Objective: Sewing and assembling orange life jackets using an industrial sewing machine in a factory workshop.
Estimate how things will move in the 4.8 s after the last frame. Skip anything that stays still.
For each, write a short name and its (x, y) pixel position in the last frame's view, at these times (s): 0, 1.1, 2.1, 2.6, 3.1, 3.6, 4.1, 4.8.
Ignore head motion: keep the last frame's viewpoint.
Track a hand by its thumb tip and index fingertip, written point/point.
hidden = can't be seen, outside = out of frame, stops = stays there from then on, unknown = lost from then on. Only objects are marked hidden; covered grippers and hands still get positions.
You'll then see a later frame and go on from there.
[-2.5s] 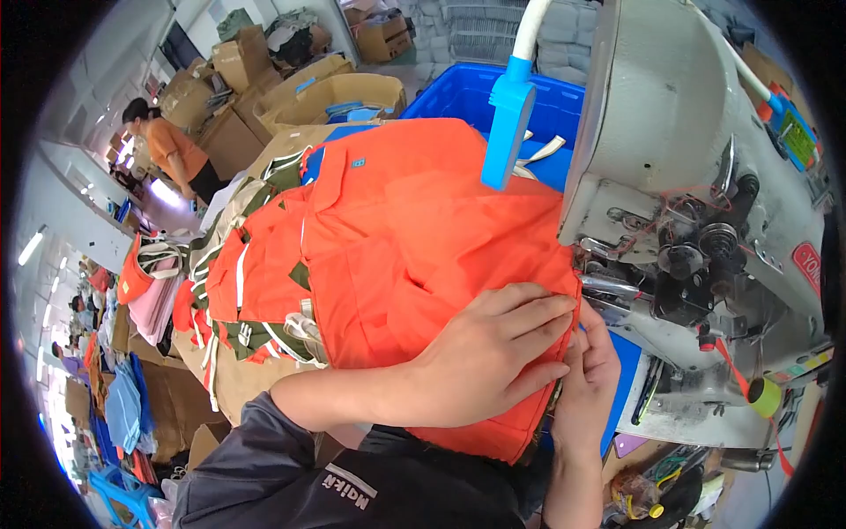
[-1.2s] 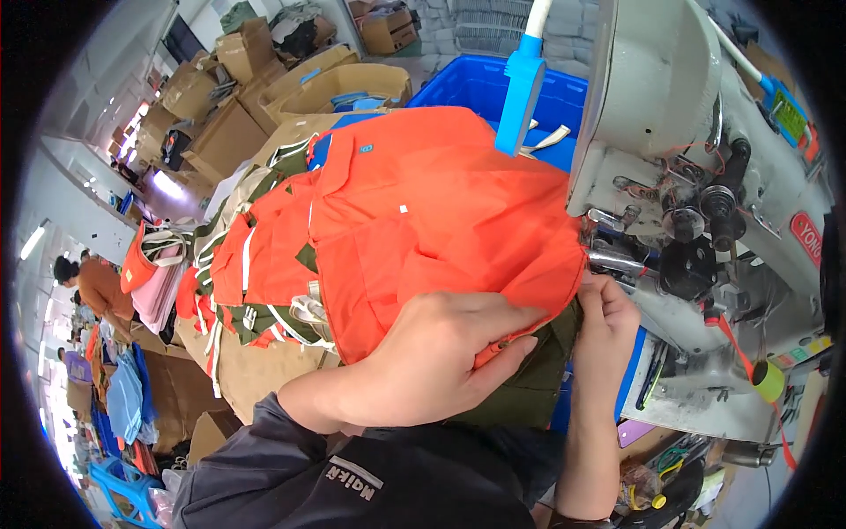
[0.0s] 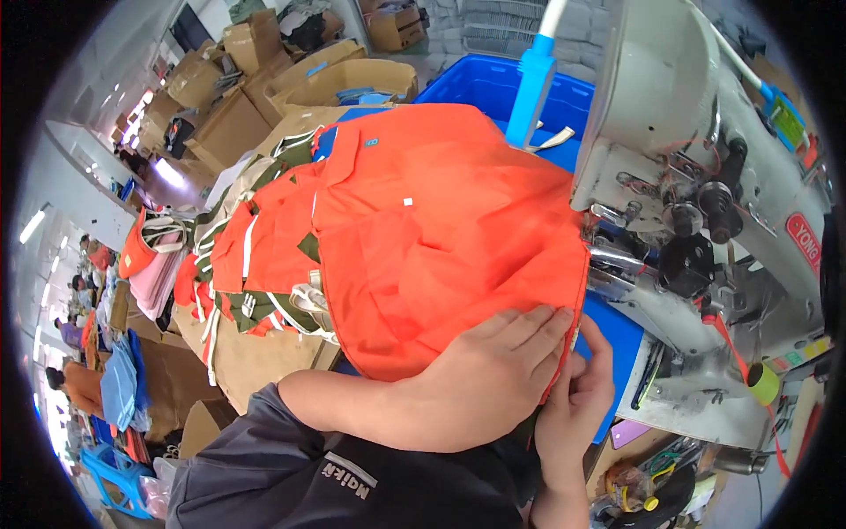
orange and olive fabric jacket shell: (443, 238) (445, 236) (439, 206) (444, 209) (448, 224) (446, 224) (439, 208) (449, 203)
left hand: (533, 378)/(559, 332) (537, 378)/(565, 329) (556, 328)/(578, 281) (549, 325)/(566, 297) (497, 372)/(557, 326) (513, 364)/(553, 325) (531, 341)/(568, 303) (552, 266)/(558, 259)
right hand: (559, 356)/(576, 322) (568, 344)/(570, 318) (578, 298)/(580, 278) (561, 332)/(558, 311) (557, 347)/(557, 325) (544, 348)/(548, 330) (569, 321)/(563, 310) (576, 302)/(567, 288)

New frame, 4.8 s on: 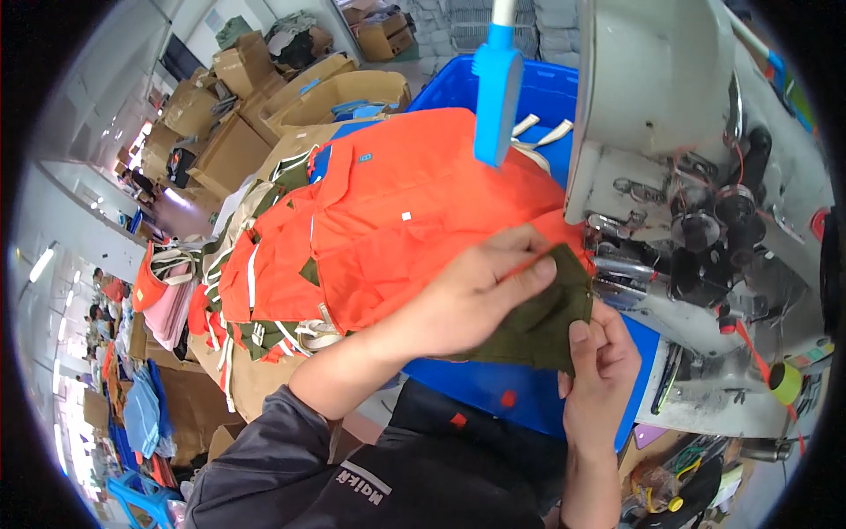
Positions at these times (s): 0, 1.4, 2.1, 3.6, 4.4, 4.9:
orange and olive fabric jacket shell: (436, 222) (365, 207) (369, 203) (360, 205) (363, 201) (341, 202)
left hand: (551, 282)/(560, 271) (548, 322)/(582, 282) (554, 328)/(584, 297) (560, 321)/(567, 297) (575, 274)/(584, 257) (559, 269)/(574, 249)
right hand: (581, 317)/(572, 300) (589, 302)/(581, 284) (592, 307)/(585, 305) (610, 274)/(594, 305) unknown

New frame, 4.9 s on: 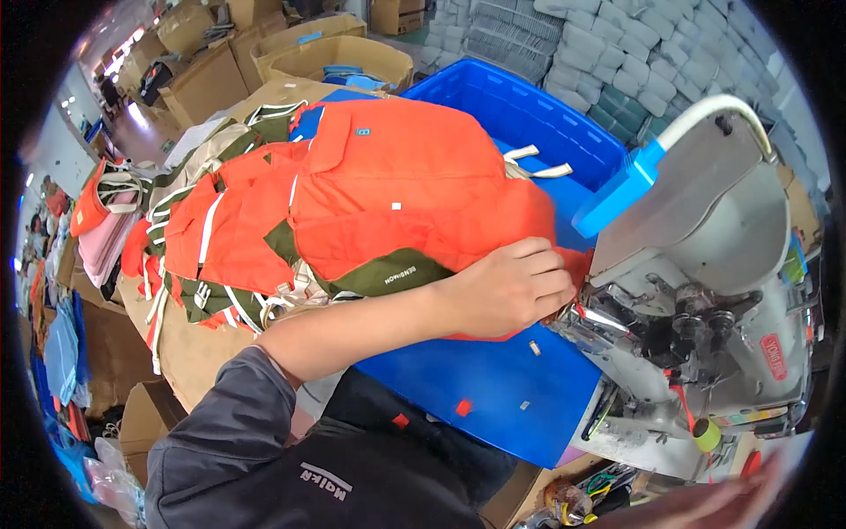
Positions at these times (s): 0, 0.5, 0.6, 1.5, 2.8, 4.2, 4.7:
orange and olive fabric jacket shell: (420, 205) (449, 183) (442, 179) (452, 161) stops
orange and olive fabric jacket shell: (242, 225) (242, 225) (242, 225) (226, 218) (347, 301) hidden (351, 301)
left hand: (545, 307)/(565, 293) (485, 313)/(498, 236) (490, 300)/(510, 225) (234, 138)/(244, 147) (419, 385)/(435, 353) unknown
right hand: (742, 467)/(779, 455) (452, 383)/(476, 344) (447, 385)/(472, 342) (449, 373)/(477, 339) (529, 340)/(536, 307) (307, 377)/(338, 281) (492, 372)/(542, 339)

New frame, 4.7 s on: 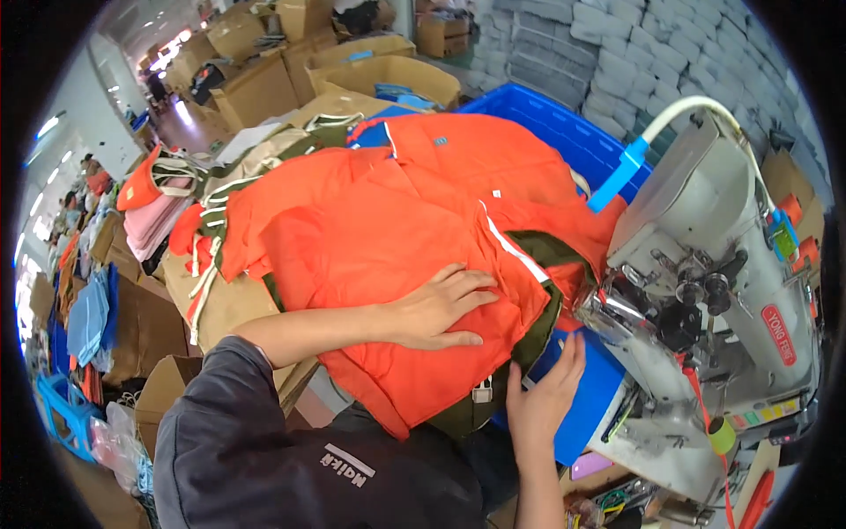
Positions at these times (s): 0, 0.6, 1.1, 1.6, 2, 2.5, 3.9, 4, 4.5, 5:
orange and olive fabric jacket shell: (403, 284) (419, 304) (434, 286) (449, 310) (458, 321) (449, 322) (435, 306) (435, 306) (427, 325) (394, 188)
left hand: (479, 339)/(493, 297) (529, 322)/(553, 307) (557, 261)/(545, 246) (557, 246)/(557, 241) (547, 227)/(550, 227) (542, 245)/(551, 236) (555, 337)/(556, 322) (557, 338)/(556, 322) (531, 351)/(548, 311) (370, 44)/(360, 64)
right hand: (522, 367)/(569, 337) (551, 316)/(555, 313) (514, 354)/(540, 347) (510, 380)/(529, 378) (515, 403)/(531, 404) (524, 388)/(548, 383) (558, 347)/(571, 347) (558, 348)/(571, 347) (565, 363)/(577, 362) (529, 350)/(584, 315)

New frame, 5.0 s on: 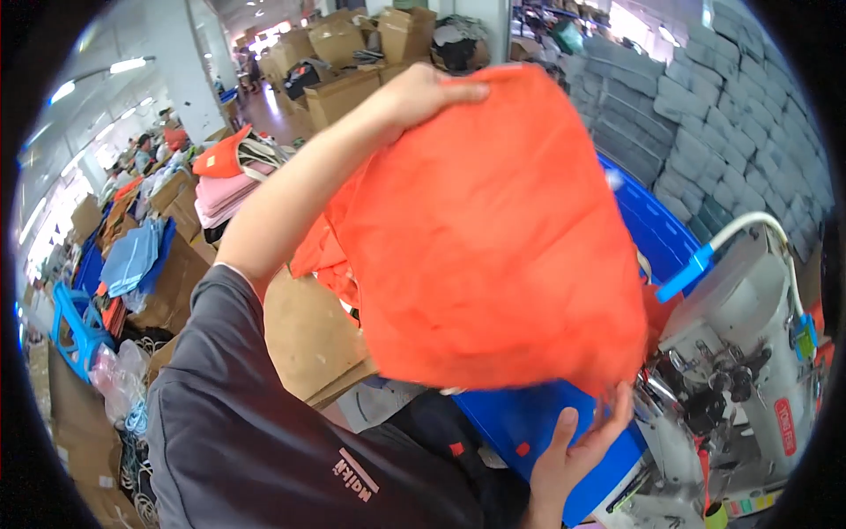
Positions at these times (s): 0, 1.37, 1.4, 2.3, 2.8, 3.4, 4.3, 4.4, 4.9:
orange and olive fabric jacket shell: (489, 238) (445, 313) (448, 311) (456, 312) (526, 404) (524, 406) (527, 414) (524, 405) (523, 429)
left hand: (489, 96)/(473, 110) (489, 248)/(497, 223) (535, 247)/(551, 216) (553, 259)/(542, 261) (577, 301)/(553, 292) (565, 341)/(550, 325) (600, 315)/(579, 311) (603, 312)/(590, 313) (575, 325)/(570, 326)
right hand: (571, 409)/(624, 386) (486, 373)/(495, 351) (478, 372)/(485, 350) (465, 358)/(479, 360) (524, 466)/(544, 460) (549, 434)/(578, 415) (582, 381)/(598, 368) (570, 387)/(580, 374) (599, 371)/(609, 370)

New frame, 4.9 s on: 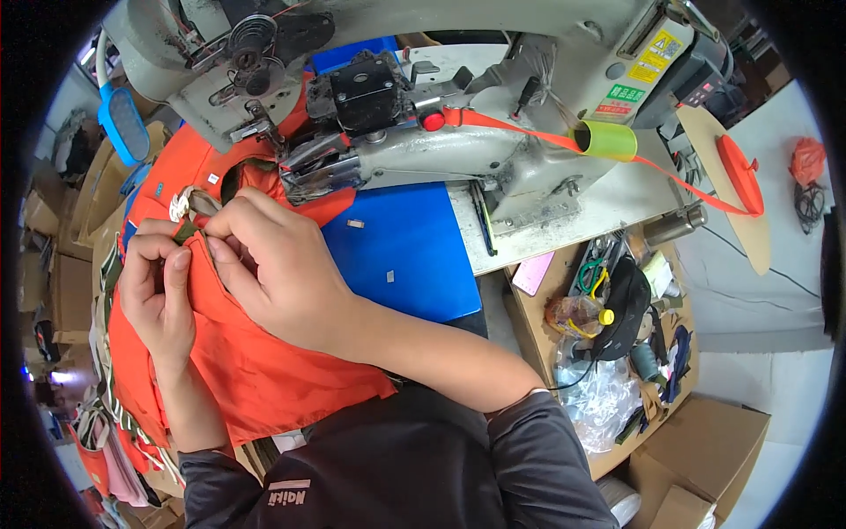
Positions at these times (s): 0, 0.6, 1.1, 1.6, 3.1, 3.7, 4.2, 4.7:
orange and olive fabric jacket shell: (258, 357) (271, 369) (262, 352) (183, 357) (183, 345) (234, 315) (238, 308) (240, 303)
left hand: (180, 250)/(177, 257) (158, 260)/(160, 267) (202, 263)/(192, 272) (252, 274)/(218, 284) (249, 269)/(241, 257) (304, 185)/(301, 190) (313, 170)/(317, 176) (307, 165)/(313, 175)
right hand: (221, 246)/(223, 233) (178, 250)/(192, 241) (218, 260)/(216, 256) (277, 266)/(276, 258) (276, 268)/(299, 268) (328, 194)/(339, 201) (330, 171)/(337, 182) (324, 164)/(329, 182)

